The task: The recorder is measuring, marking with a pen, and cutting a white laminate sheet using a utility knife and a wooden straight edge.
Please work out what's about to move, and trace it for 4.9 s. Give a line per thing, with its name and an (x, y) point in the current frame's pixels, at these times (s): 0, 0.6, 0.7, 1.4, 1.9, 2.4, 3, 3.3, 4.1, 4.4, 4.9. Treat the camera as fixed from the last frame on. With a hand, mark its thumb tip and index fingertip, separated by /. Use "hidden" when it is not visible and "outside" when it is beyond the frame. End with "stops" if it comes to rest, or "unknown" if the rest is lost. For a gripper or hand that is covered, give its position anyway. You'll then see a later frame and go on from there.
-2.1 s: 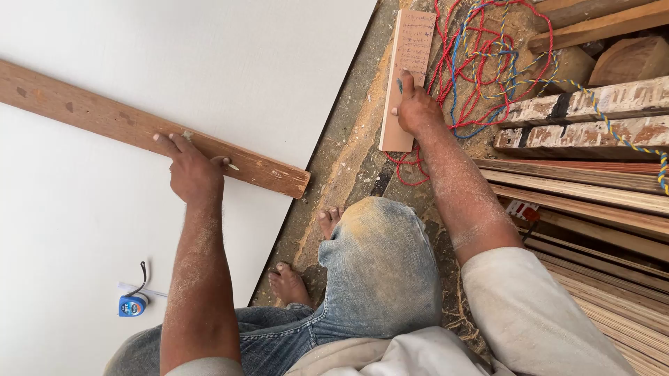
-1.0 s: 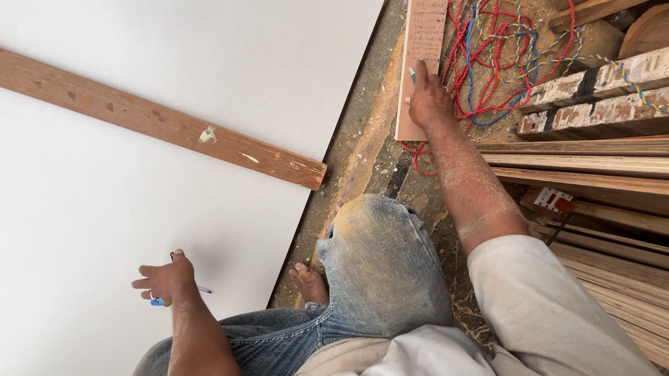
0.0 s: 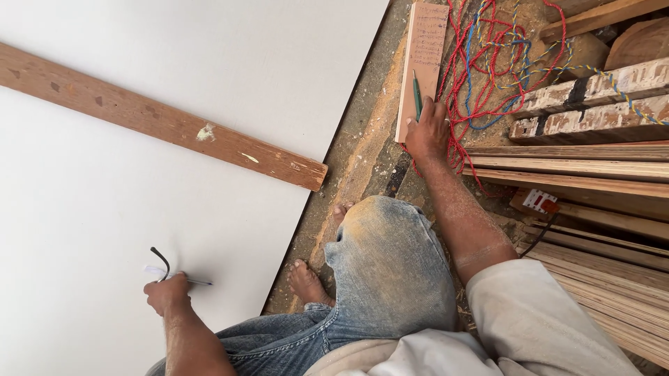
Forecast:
blue and white tape measure with green blade: (165, 284) (262, 200) (305, 187) (341, 185) (404, 195) (428, 213) (426, 214) (443, 225) (383, 183) stops
left hand: (183, 274)/(159, 286) (271, 195)/(262, 199) (319, 185)/(304, 188) (320, 182)/(306, 182) (173, 161)/(174, 155) (206, 140)/(212, 138) (247, 144)/(253, 142) (185, 141)/(191, 142) (277, 201)/(276, 201) (265, 200)/(264, 200) (261, 174)/(249, 172)
right hand: (410, 123)/(430, 97) (344, 164)/(339, 134) (325, 195)/(310, 170) (330, 197)/(338, 177) (393, 190)/(395, 188) (418, 209)/(418, 209) (418, 212)/(416, 207) (442, 216)/(444, 215) (381, 177)/(386, 178) (378, 173)/(384, 172) (378, 174)/(383, 172)

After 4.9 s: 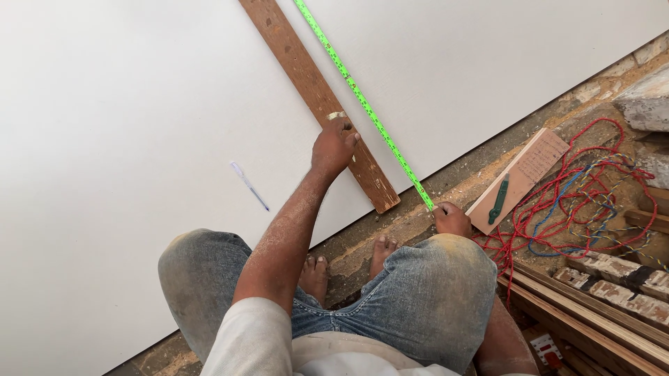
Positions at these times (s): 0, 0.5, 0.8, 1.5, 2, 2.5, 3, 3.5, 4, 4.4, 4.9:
blue and white tape measure with green blade: (440, 213) (439, 213) (439, 214) (437, 209) (438, 208) (437, 208) (437, 208) (436, 206) (410, 198) (397, 183) (374, 185)
left hand: (358, 137)/(347, 128) (356, 115)/(344, 108) (358, 110)/(346, 103) (366, 160)/(375, 136) (374, 166)/(385, 150) (375, 169)/(384, 171) (375, 170)/(383, 170) (393, 176)/(385, 167) (399, 180)/(403, 184) (395, 161)/(397, 158) (376, 162)/(379, 159)
right hand: (434, 207)/(437, 209) (433, 209)/(435, 212) (433, 208)/(434, 212) (432, 202)/(433, 203) (434, 204)/(435, 205) (432, 205)/(433, 209) (432, 205)/(434, 209) (431, 203)/(431, 206) (411, 199)/(407, 189) (442, 192)/(441, 190) (498, 196)/(523, 193)

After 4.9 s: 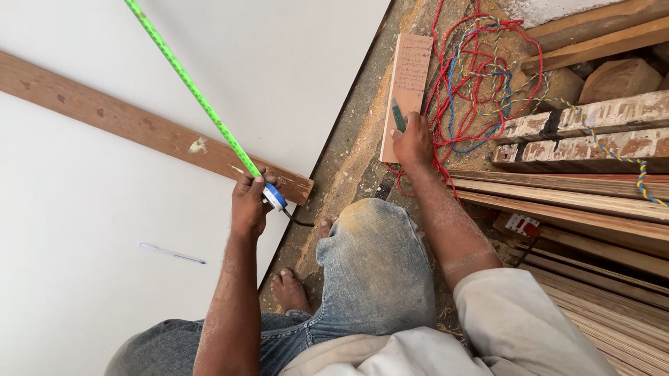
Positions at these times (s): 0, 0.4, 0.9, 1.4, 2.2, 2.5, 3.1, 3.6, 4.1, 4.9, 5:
blue and white tape measure with green blade: (274, 197) (263, 207) (227, 225) (175, 241) hidden hidden hidden hidden hidden (238, 276) (238, 276)
green utility knife: (398, 118) (398, 118) (403, 121) (404, 119) (412, 127) (419, 128) (420, 120) (417, 119) (420, 117) stops
left hand: (260, 177)/(264, 170) (247, 186)/(253, 180) (207, 203)/(220, 205) (186, 235)/(174, 245) (227, 164)/(157, 136) (232, 168)/(145, 142) (238, 169)/(148, 153) (244, 185)/(164, 171) (244, 179)/(170, 167) stops
right hand: (391, 134)/(409, 118) (394, 130)/(409, 117) (398, 132)/(416, 111) (399, 132)/(417, 111) (406, 140)/(426, 117) (412, 142)/(431, 120) (415, 134)/(431, 118) stops

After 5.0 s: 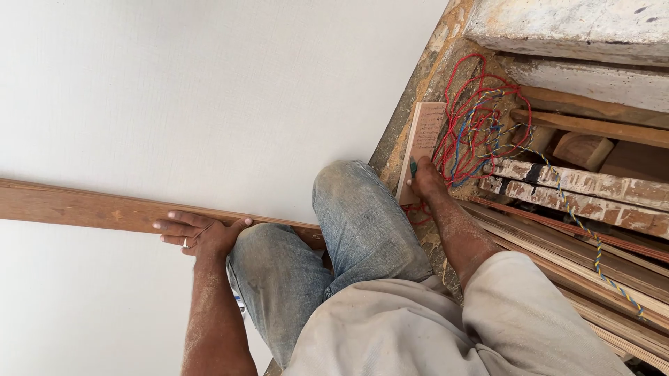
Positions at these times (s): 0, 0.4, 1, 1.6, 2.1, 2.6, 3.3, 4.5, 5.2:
green utility knife: (413, 167) (416, 169) (118, 73) (90, 92) (138, 106) outside outside outside (65, 217)
left hand: (250, 224)/(174, 216) (257, 222)/(180, 217) (253, 220)/(208, 224) (233, 236)/(214, 236) (65, 219)/outside (61, 220)/outside (65, 220)/outside (51, 222)/outside (15, 224)/outside
right hand: (408, 182)/(421, 168) (409, 183)/(420, 169) (130, 78)/(123, 63) (96, 94)/(88, 82) (138, 107)/(132, 94) (3, 115)/(12, 107) outside outside (81, 220)/(44, 208)

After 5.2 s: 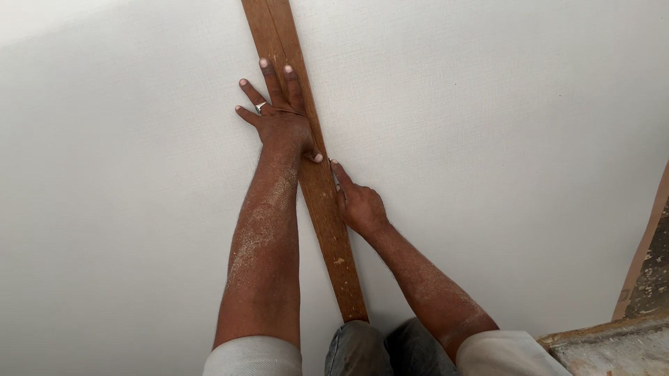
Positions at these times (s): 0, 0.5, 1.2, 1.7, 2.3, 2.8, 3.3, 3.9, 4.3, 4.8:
green utility knife: (336, 180) (339, 134) (358, 126) outside outside outside (323, 156) (324, 97) (330, 136) (368, 268)
left hand: (323, 160)/(285, 66) (349, 270)/(336, 211) (331, 160)/(311, 72) (341, 142)/(322, 56) (337, 139)/(316, 62) (324, 138)/(306, 56) (301, 135)/(268, 47) (337, 272)/(324, 206) (344, 268)/(328, 197) (362, 267)/(344, 195)
right hand: (339, 192)/(336, 162) (341, 144)/(342, 117) (357, 135)/(364, 108) (353, 16)/outside outside (318, 2)/outside (327, 165)/(323, 135) (328, 109)/(327, 81) (334, 145)/(334, 117) (372, 276)/(373, 248)

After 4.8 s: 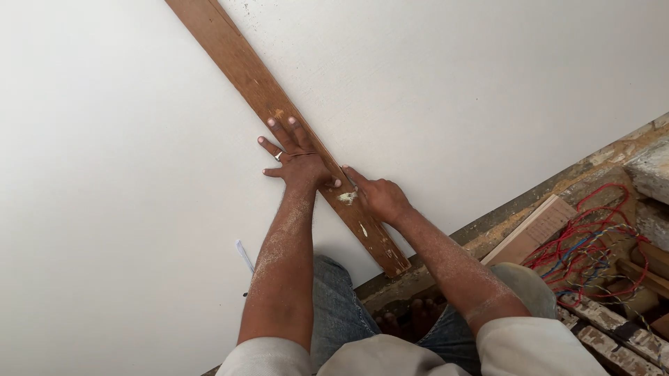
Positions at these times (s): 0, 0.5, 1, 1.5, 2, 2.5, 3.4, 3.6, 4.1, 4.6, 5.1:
green utility knife: (351, 182) (336, 118) (239, 8) (356, 175) (356, 162) (352, 161) (392, 225) (401, 238) (408, 249) (332, 146) (380, 215)
left hand: (343, 183)/(290, 120) (344, 168)/(292, 110) (344, 171)/(296, 110) (338, 164)/(284, 94) (339, 165)/(282, 98) (380, 231)/(336, 183) (382, 220)/(334, 170) (380, 224)/(335, 170) (374, 221)/(330, 167) (375, 224)/(328, 168) (373, 214)/(326, 165)
right hand: (359, 187)/(348, 160) (342, 129)/(333, 103) (249, 13)/outside (368, 183)/(353, 159) (366, 171)/(354, 152) (359, 168)/(348, 147) (395, 231)/(384, 207) (406, 244)/(392, 220) (416, 260)/(400, 236) (341, 155)/(332, 130) (388, 219)/(373, 197)

